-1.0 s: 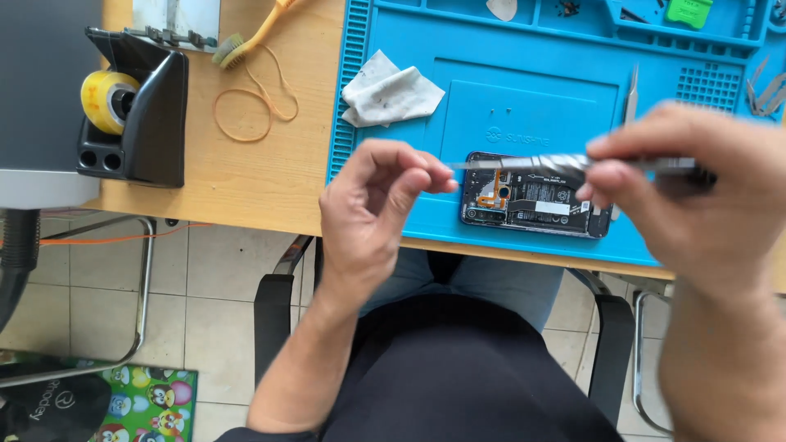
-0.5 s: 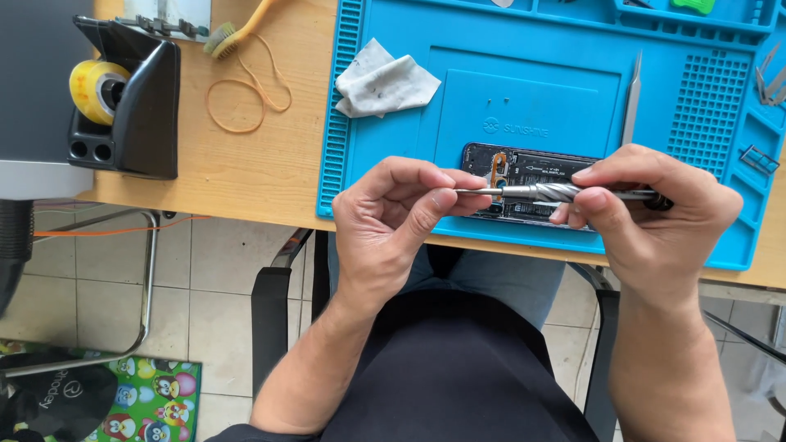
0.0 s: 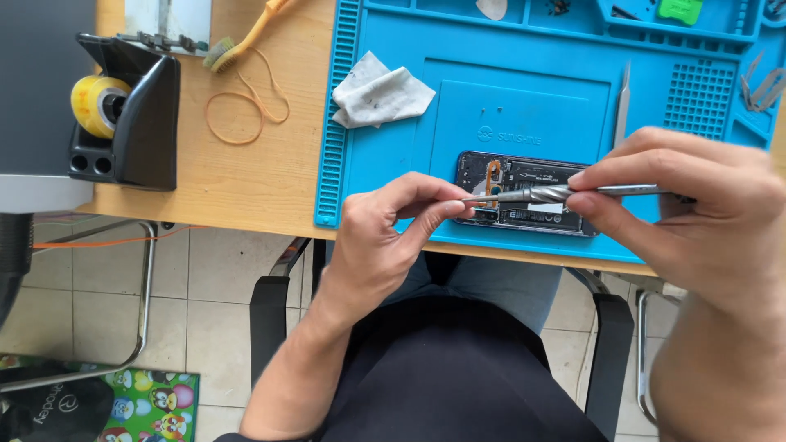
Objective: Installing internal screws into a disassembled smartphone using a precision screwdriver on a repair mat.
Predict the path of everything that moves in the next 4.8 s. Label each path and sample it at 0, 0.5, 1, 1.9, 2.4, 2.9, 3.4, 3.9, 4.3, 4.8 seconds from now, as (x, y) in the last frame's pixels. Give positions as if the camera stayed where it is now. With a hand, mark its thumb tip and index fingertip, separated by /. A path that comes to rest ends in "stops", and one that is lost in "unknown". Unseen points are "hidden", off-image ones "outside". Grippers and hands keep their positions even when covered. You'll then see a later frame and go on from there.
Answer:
silver precision screwdriver: (555, 194) (571, 200) (566, 197) (487, 182) (485, 182) (483, 181) (481, 180) (506, 205) (529, 229) (546, 227)
left hand: (461, 207)/(466, 200) (468, 207)/(473, 200) (461, 203)/(464, 199) (470, 225)/(460, 191) (455, 158)/(458, 133) (468, 99)/(475, 102) (373, 155)/(375, 164) (376, 175)/(381, 197) (407, 221)/(410, 216) (436, 225)/(438, 220)
right hand: (566, 199)/(580, 184) (583, 202)/(608, 190) (576, 203)/(596, 189) (480, 176)/(506, 178) (473, 200)/(514, 173) (469, 194)/(508, 172) (472, 197)/(521, 175) (468, 210)/(492, 183) (538, 234)/(555, 212) (551, 233)/(569, 215)

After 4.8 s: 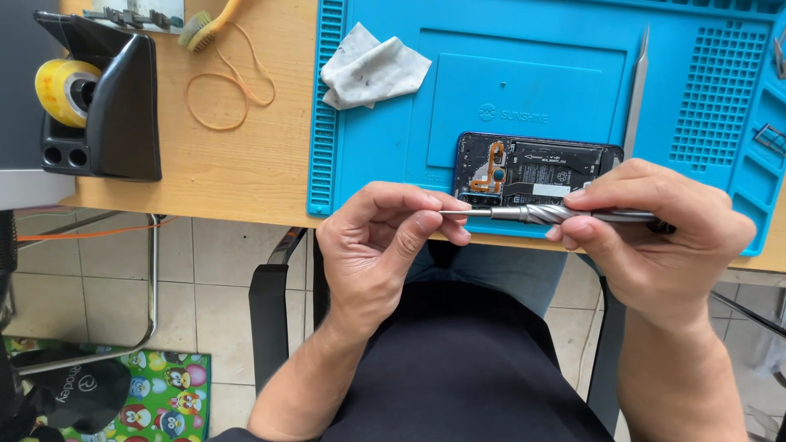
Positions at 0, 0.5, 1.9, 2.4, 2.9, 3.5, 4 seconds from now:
silver precision screwdriver: (553, 214) (534, 200) hidden hidden hidden (557, 197) (581, 192)
left hand: (432, 216)/(435, 209) (460, 216)/(462, 204) (507, 76)/(515, 90) (403, 132)/(400, 150) (405, 165)/(400, 166) (428, 204)/(425, 195) (470, 204)/(473, 201)
right hand: (558, 220)/(578, 200) (533, 208)/(564, 203) (475, 222)/(529, 215) (472, 216)/(529, 206) (505, 209)/(503, 198) (565, 203)/(585, 180) (590, 203)/(603, 180)

